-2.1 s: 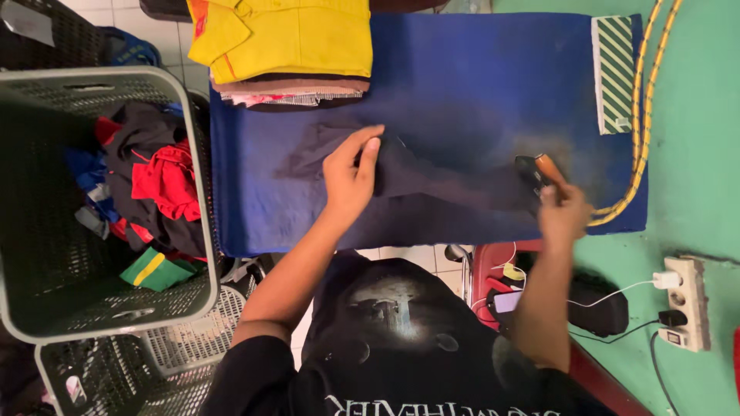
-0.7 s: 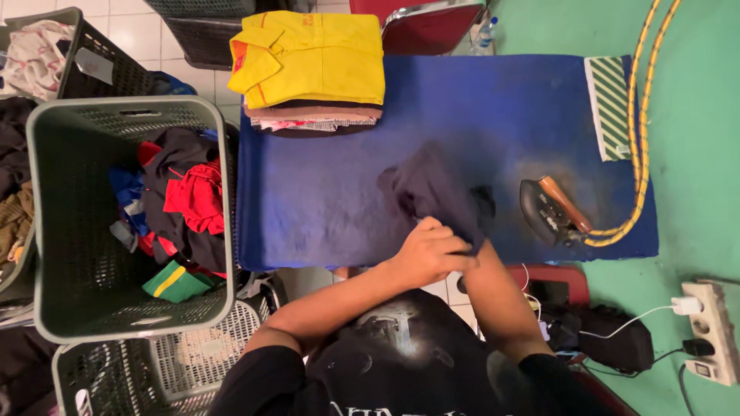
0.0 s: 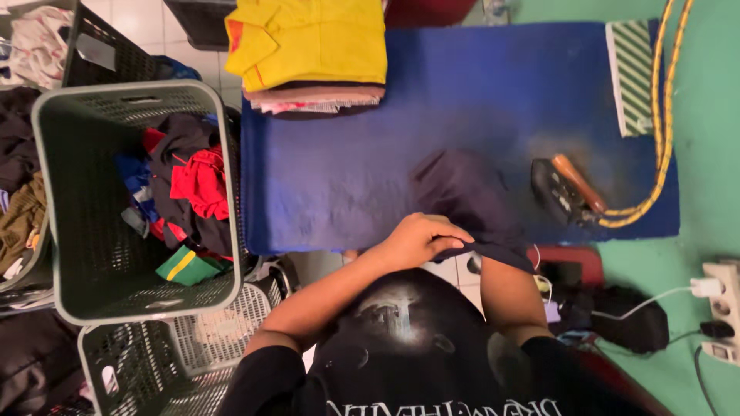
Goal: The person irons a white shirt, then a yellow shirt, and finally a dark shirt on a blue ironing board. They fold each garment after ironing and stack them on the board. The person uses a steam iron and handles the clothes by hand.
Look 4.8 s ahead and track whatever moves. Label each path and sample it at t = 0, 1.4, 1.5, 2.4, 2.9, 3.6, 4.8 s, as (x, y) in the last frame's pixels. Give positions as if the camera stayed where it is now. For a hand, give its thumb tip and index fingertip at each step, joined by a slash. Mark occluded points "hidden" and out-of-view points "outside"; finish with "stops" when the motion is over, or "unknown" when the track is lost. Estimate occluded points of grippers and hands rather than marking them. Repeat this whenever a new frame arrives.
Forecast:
dark navy shirt: (468, 202) (388, 194) (393, 193) (455, 180) (462, 176) (430, 208) (484, 247)
left hand: (460, 247)/(468, 239) (359, 161)/(352, 145) (358, 170)/(348, 155) (465, 246)/(488, 244) (462, 258)/(482, 255) (395, 201)/(402, 203) (458, 250)/(459, 229)
right hand: (469, 141)/(465, 133) (416, 211)/(423, 203) (429, 206)/(433, 199) (458, 145)/(443, 143) (464, 127)/(455, 120) (399, 184)/(398, 176) (536, 221)/(522, 211)

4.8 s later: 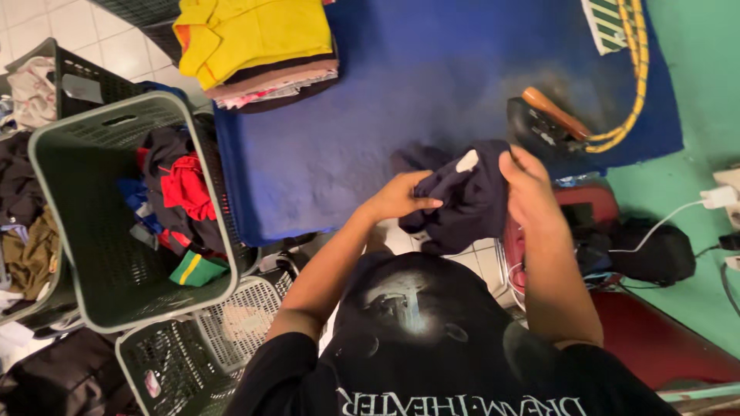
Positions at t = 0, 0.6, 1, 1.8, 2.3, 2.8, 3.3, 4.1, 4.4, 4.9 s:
dark navy shirt: (460, 196) (369, 198) (424, 226) (392, 173) (391, 183) (395, 187) (391, 172) (382, 177) stops
left hand: (437, 205)/(435, 184) (351, 173)/(331, 157) (341, 223)/(332, 176) (331, 175)/(328, 169) (328, 193)/(322, 183) (307, 184)/(305, 171) (345, 141)/(344, 132) (362, 139)/(365, 134) (383, 141)/(381, 136) (393, 146)/(394, 143)
right hand: (503, 159)/(490, 151) (454, 236)/(451, 232) (542, 215)/(531, 212) (441, 134)/(448, 127) (438, 137)/(446, 122) (474, 162)/(479, 154) (411, 135)/(419, 115) (403, 164)/(401, 158) (409, 147)/(409, 141) (402, 151)/(400, 146)

